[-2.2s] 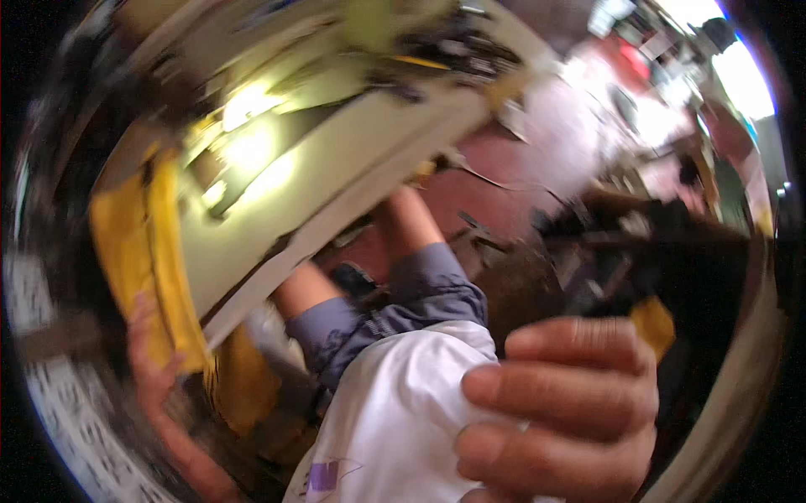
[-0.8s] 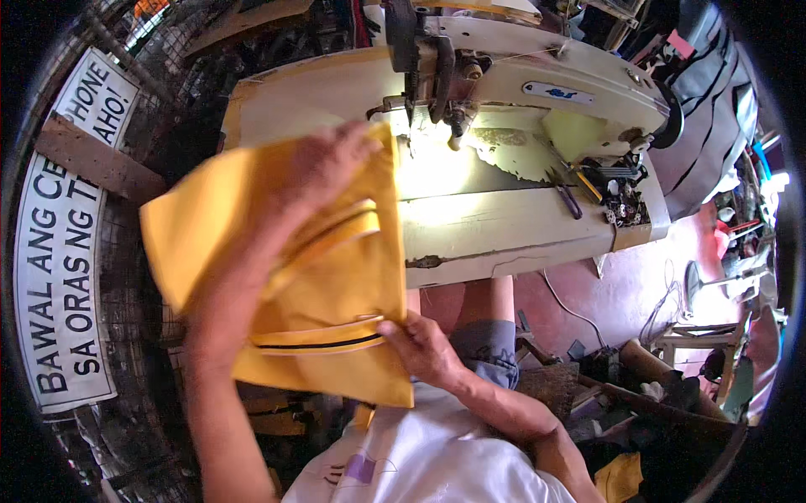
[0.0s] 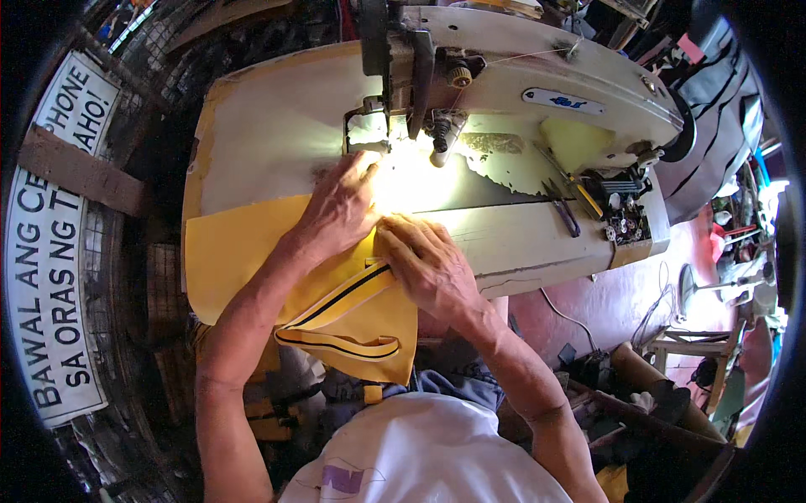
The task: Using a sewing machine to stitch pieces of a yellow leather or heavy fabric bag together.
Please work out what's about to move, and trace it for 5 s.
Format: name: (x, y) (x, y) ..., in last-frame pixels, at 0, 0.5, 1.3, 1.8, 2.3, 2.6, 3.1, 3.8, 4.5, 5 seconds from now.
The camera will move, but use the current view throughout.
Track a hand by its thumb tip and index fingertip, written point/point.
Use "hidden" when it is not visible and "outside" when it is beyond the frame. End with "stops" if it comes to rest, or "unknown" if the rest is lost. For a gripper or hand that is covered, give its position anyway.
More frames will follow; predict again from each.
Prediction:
yellow bag panel with striped handle and zipper: (315, 277) (317, 278) (317, 274) (307, 273) (315, 269) (318, 266) (316, 264) (315, 260) (305, 248) (307, 241)
dark thread snips: (563, 211) (557, 200) (403, 197) (544, 191) (566, 200) stops
left hand: (383, 207)/(385, 160) (384, 200)/(387, 189) (380, 169)/(367, 165) (299, 87)/(324, 92) (384, 160)/(383, 102) (373, 203)/(382, 169) (373, 202)/(380, 171) (369, 203)/(380, 175) (387, 252)/(383, 208) (391, 243)/(383, 196)
right hand: (400, 265)/(393, 232) (563, 216)/(565, 197) (398, 198)/(412, 199) (543, 191)/(556, 179) (390, 256)/(386, 217) (389, 243)/(386, 203) (386, 242)/(386, 198) (387, 238)/(387, 198) (421, 218)/(413, 184) (416, 211)/(410, 181)

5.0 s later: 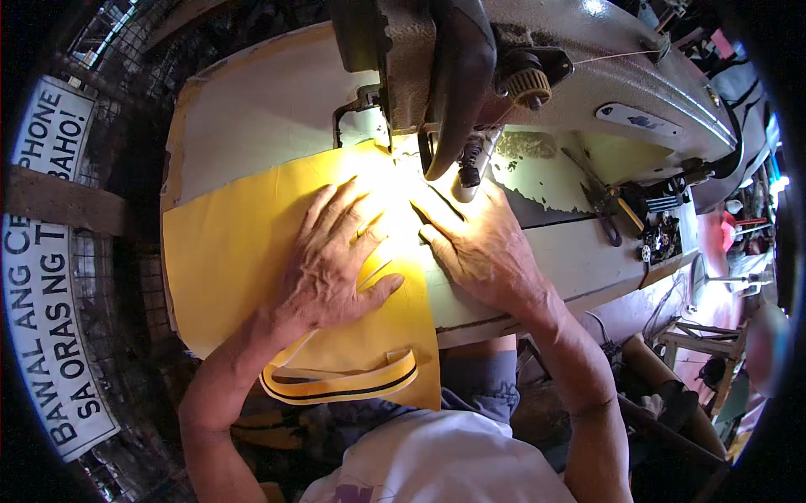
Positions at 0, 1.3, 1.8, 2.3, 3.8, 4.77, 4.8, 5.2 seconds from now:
yellow bag panel with striped handle and zipper: (300, 270) (295, 252) (290, 228) (292, 227) (287, 187) (277, 154) (278, 152) (280, 148)
left hand: (399, 275)/(387, 216) (404, 287)/(403, 233) (394, 253)/(391, 209) (418, 334)/(410, 269) (401, 291)/(407, 251) (383, 239)/(397, 219) (381, 235)/(395, 215) (383, 228)/(397, 214)

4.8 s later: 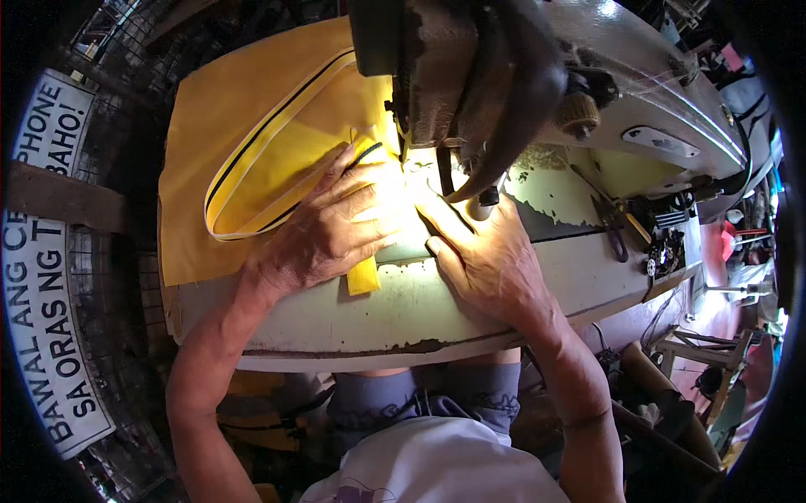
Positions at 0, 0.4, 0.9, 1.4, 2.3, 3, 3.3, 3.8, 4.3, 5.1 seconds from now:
yellow bag panel with striped handle and zipper: (280, 155) (281, 151) (273, 131) (268, 120) (199, 225) (209, 249) (204, 259) (205, 254) (277, 281) (331, 343)
dark thread snips: (612, 233) (612, 233) (612, 233) (612, 233) (612, 233) (610, 218) (443, 254) (285, 195) (409, 272) (328, 266)
left hand: (386, 244)/(401, 225) (388, 238)/(404, 224) (374, 204)/(391, 189) (373, 170)/(388, 160) (257, 138)/(259, 113) (261, 166)/(254, 156) (261, 178)/(247, 174) (266, 178)/(252, 170) (417, 316)/(407, 301) (329, 234)/(280, 203)
right hand: (438, 247)/(429, 208) (437, 246)/(429, 205) (470, 253)/(458, 221) (710, 246)/(717, 231) (722, 113)/(722, 97) (606, 235)/(610, 213) (496, 273)/(472, 234) (322, 193)/(331, 185) (403, 272)/(426, 220) (333, 257)/(341, 231)

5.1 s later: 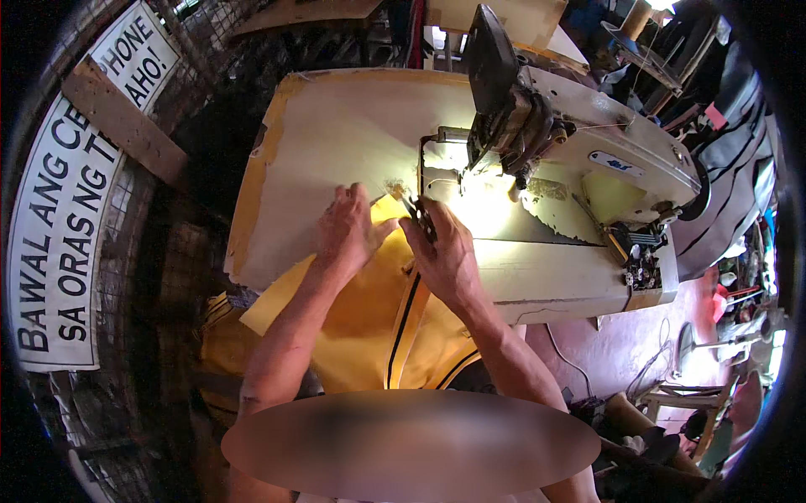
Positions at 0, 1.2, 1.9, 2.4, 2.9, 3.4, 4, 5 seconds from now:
yellow bag panel with striped handle and zipper: (371, 314) (362, 312) (382, 315) (376, 320) (376, 272) (362, 253) (345, 232) (261, 226)
dark thread snips: (421, 218) (395, 193) (585, 244) (609, 272) stops
left hand: (396, 220)/(362, 191) (390, 170)/(383, 176) (302, 140)/(306, 145) (381, 254)/(367, 242) (368, 187)/(372, 171) (385, 243)/(383, 205) (440, 340)/(458, 291) (186, 259)/(209, 232)
right hand: (411, 225)/(418, 210) (398, 204)/(406, 197) (583, 241)/(597, 224) (456, 317)/(466, 278) (447, 302)/(454, 271) (549, 312)/(551, 303) (585, 286)/(592, 274) (360, 271)/(332, 269)

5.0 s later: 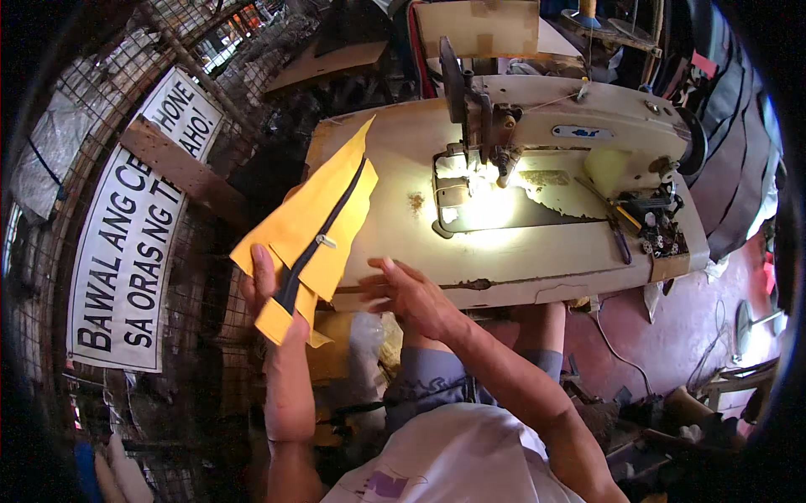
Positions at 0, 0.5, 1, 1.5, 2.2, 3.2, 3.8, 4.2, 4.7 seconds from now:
yellow bag panel with striped handle and zipper: (309, 233) (370, 259) (388, 265) (386, 268) (408, 267) (386, 264) (381, 261) (378, 259) (379, 227)
left hand: (253, 249)/(269, 237) (459, 351)/(461, 299) (417, 247)/(432, 236) (408, 259)/(412, 246) (403, 229)/(406, 212) (363, 203)/(358, 160) (350, 356)/(338, 316) (355, 343)/(353, 333) (359, 253)/(362, 237)
right hand: (387, 261)/(369, 266) (452, 236)/(449, 217) (487, 248)/(491, 222) (507, 318)/(509, 296) (457, 334)/(464, 311) (473, 306)/(470, 294) (475, 313)/(483, 278) (470, 311)/(459, 298) (428, 314)/(411, 271)

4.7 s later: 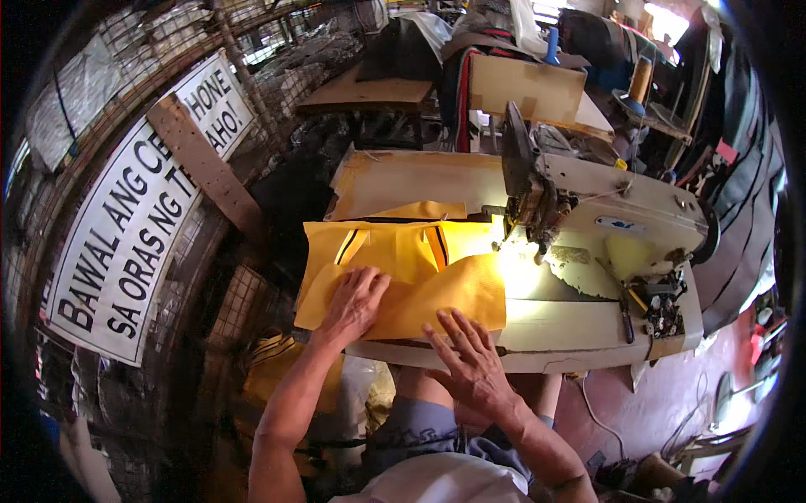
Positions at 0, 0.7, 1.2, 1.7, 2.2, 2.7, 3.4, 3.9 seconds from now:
yellow bag panel with striped handle and zipper: (403, 277) (401, 284) (408, 284) (398, 299) (399, 296) (382, 310) (427, 345) (477, 333)
left hand: (378, 298)/(384, 283) (355, 349)/(364, 314) (342, 332)/(352, 311) (379, 293)/(367, 273) (389, 293)/(388, 253) (394, 338)/(375, 294) (445, 398)/(426, 363) (337, 394)/(330, 392)
right hand: (440, 371)/(434, 329) (448, 351)/(438, 313) (463, 344)/(459, 321) (453, 298)/(453, 268) (425, 342)/(419, 309) (442, 335)/(442, 304) (454, 376)/(460, 355) (504, 331)/(516, 306)

